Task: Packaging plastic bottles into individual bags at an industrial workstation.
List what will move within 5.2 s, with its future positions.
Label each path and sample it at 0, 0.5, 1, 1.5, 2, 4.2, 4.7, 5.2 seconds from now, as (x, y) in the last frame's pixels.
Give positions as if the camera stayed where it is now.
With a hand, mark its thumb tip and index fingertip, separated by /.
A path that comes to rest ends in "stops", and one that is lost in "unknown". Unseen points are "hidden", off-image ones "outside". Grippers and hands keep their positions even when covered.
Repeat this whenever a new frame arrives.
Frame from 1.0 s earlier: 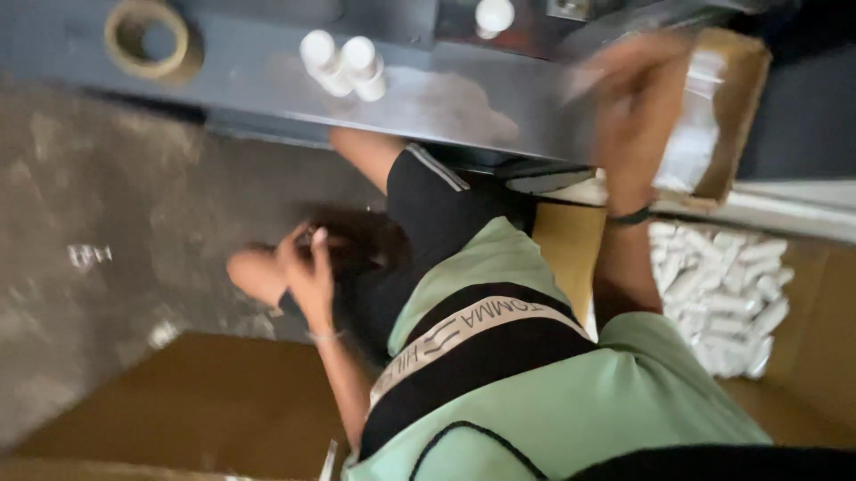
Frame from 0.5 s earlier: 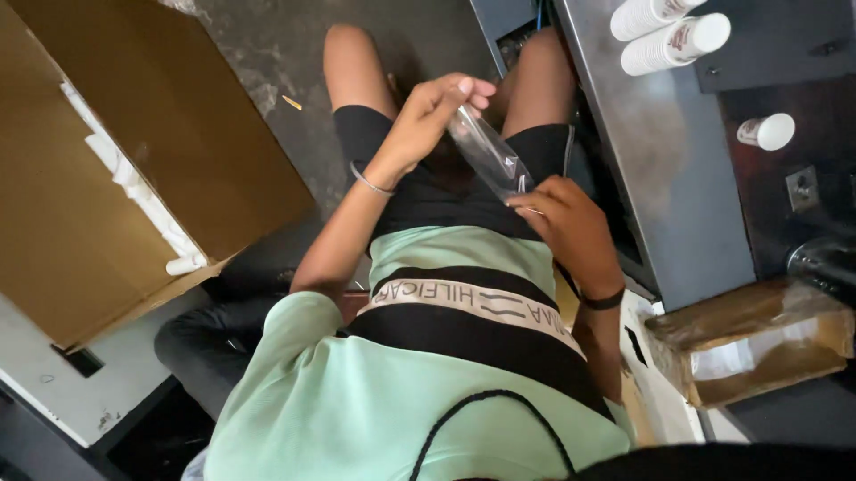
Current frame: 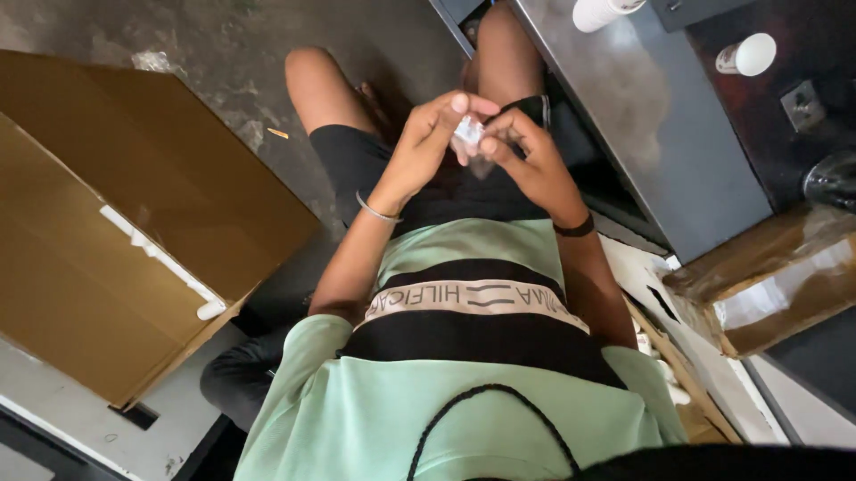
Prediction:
clear plastic bag: (472, 138) (595, 102) (514, 117) (505, 114) outside hidden hidden hidden
left hand: (457, 99)/(491, 109) (516, 157)/(516, 145) (513, 149)/(497, 147) (506, 169)/(501, 177) (588, 71)/(605, 44) (517, 118)/(511, 117) (445, 153)/(433, 136) (440, 149)/(427, 133)
right hand: (485, 149)/(490, 134) (573, 100)/(602, 89) (508, 164)/(529, 148) (506, 179)/(511, 179) (681, 26)/(681, 9) unknown

